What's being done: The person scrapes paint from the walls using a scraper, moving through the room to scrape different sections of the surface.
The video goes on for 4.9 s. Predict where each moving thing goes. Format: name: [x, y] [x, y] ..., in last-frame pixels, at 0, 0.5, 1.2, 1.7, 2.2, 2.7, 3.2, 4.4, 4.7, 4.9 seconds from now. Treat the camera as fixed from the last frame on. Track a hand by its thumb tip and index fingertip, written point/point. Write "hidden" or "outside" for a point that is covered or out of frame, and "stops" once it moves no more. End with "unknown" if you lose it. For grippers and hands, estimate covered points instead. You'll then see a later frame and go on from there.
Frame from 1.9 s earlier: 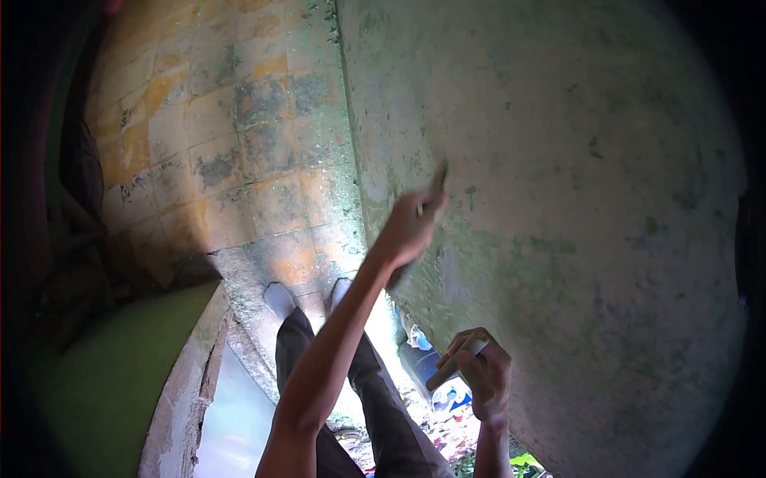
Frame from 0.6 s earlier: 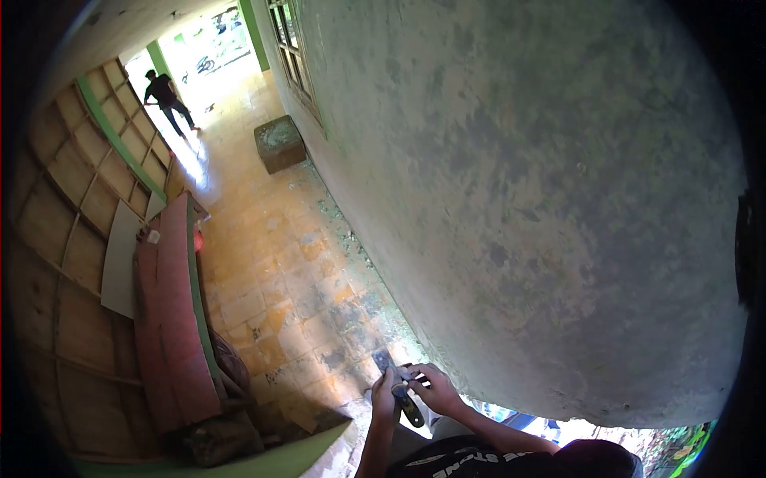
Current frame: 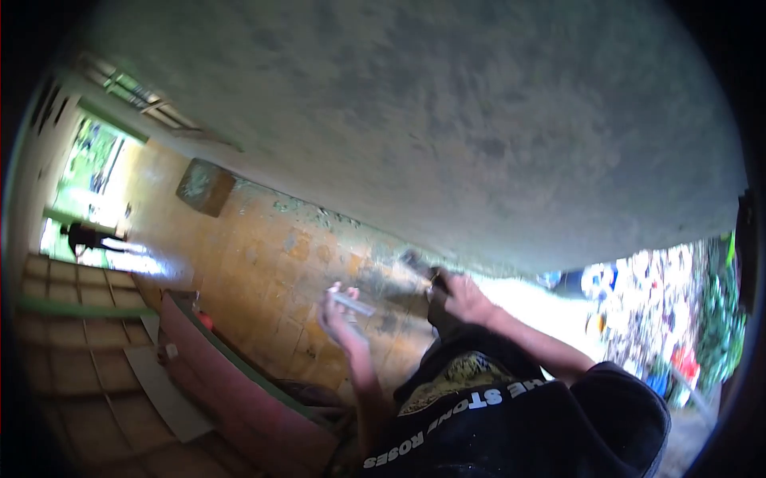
metal paint scraper with dark handle: [431, 274] [461, 266] [435, 251] [434, 254] [436, 258] [427, 249] [420, 248] stops
folded grey sandpaper strip: [351, 304] [288, 304] [356, 223] [371, 223] [372, 223] [372, 223] [371, 224] stops
left hand: [328, 294]/[333, 286] [298, 299]/[295, 293] [360, 218]/[357, 200] [373, 221]/[377, 202] [373, 221]/[378, 201] [374, 224]/[379, 203] [370, 223]/[378, 203] stops
right hand: [433, 289]/[436, 270] [457, 268]/[458, 269] [433, 247]/[438, 244] [430, 253]/[441, 248] [430, 257]/[443, 251] [423, 245]/[429, 240] [416, 246]/[425, 239] stops

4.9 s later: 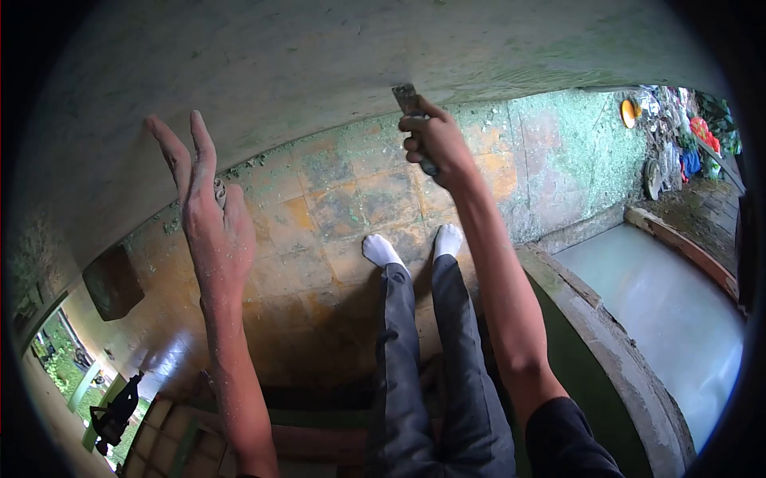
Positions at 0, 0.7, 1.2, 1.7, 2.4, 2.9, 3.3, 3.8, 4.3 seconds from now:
metal paint scraper with dark handle: [414, 122] [412, 123] [443, 119] [457, 124] [464, 117] [606, 114] [582, 100] [566, 106] [558, 106]
folded grey sandpaper strip: [220, 192] [219, 195] [226, 188] [231, 179] [257, 167] [290, 205] [202, 235] [182, 206] [169, 232]
left hand: [220, 186]/[198, 104] [219, 191]/[202, 106] [227, 184]/[195, 99] [234, 169]/[191, 94] [265, 161]/[224, 88] [298, 189]/[254, 44] [215, 190]/outside unknown
right hand: [405, 124]/[402, 106] [399, 122]/[406, 95] [437, 117]/[441, 94] [451, 126]/[457, 95] [454, 115]/[450, 87] [619, 108]/[587, 59] [582, 84]/[554, 62] [570, 98]/[554, 64] [555, 98]/[539, 66]

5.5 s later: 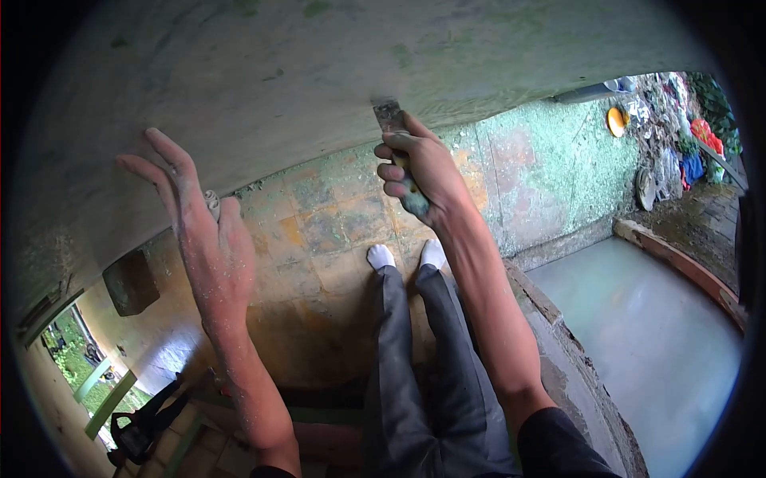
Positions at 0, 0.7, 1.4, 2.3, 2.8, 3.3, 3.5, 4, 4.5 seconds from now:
metal paint scraper with dark handle: [399, 151] [427, 166] [427, 146] [409, 154] [405, 155] [405, 190] [425, 250] [394, 245] [400, 240]
folded grey sandpaper strip: [212, 203] [231, 200] [255, 195] [338, 257] [339, 291] [339, 309] [373, 280] [420, 286] [448, 308]
left hand: [215, 201]/[160, 124] [239, 190]/[185, 113] [258, 187]/[221, 111] [342, 253]/[337, 202] [351, 305]/[351, 288] [339, 307]/[338, 300] [375, 283]/[375, 272] [393, 242]/[409, 229] [392, 231]/[406, 222]
right hand: [390, 138]/[389, 111] [419, 156]/[420, 125] [420, 141]/[431, 119] [400, 143]/[400, 131] [397, 146]/[397, 127] [399, 188]/[400, 167] [418, 261]/[417, 230] [406, 260]/[404, 245] [429, 258]/[420, 220]

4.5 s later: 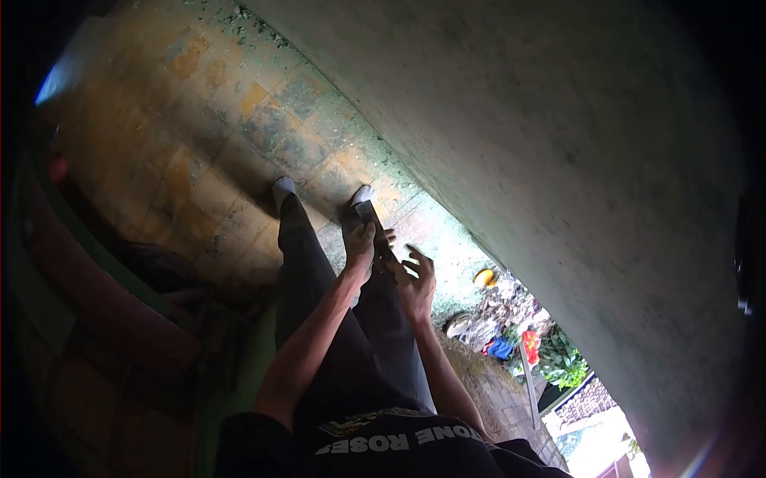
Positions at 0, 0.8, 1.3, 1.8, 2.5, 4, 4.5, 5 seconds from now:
metal paint scraper with dark handle: [377, 235] [361, 199] [429, 204] [433, 207] [430, 208] [411, 180] [405, 171] [406, 173]
folded grey sandpaper strip: [358, 290] [409, 270] [397, 279] [418, 274] [442, 269] [425, 267] stops
left hand: [372, 223]/[382, 227] [370, 192]/[352, 186] [433, 193]/[429, 178] [436, 192]/[430, 176] [435, 195]/[433, 179] [413, 165]/[409, 155] [406, 157]/[401, 148] [409, 161]/[401, 148]
right hand: [393, 266]/[405, 244] [417, 277]/[430, 242] [410, 281]/[416, 259] [426, 278]/[430, 256] [436, 274]/[440, 247] [429, 271]/[432, 242] [425, 266]/[431, 239] [432, 265]/[436, 238]

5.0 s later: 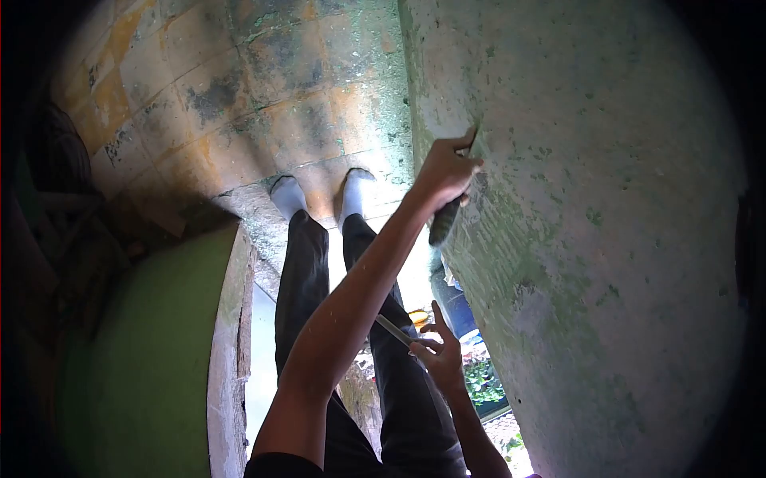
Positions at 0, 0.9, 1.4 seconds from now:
left hand: [481, 167]/[471, 136] [484, 159]/[466, 117] [471, 162]/[463, 125]

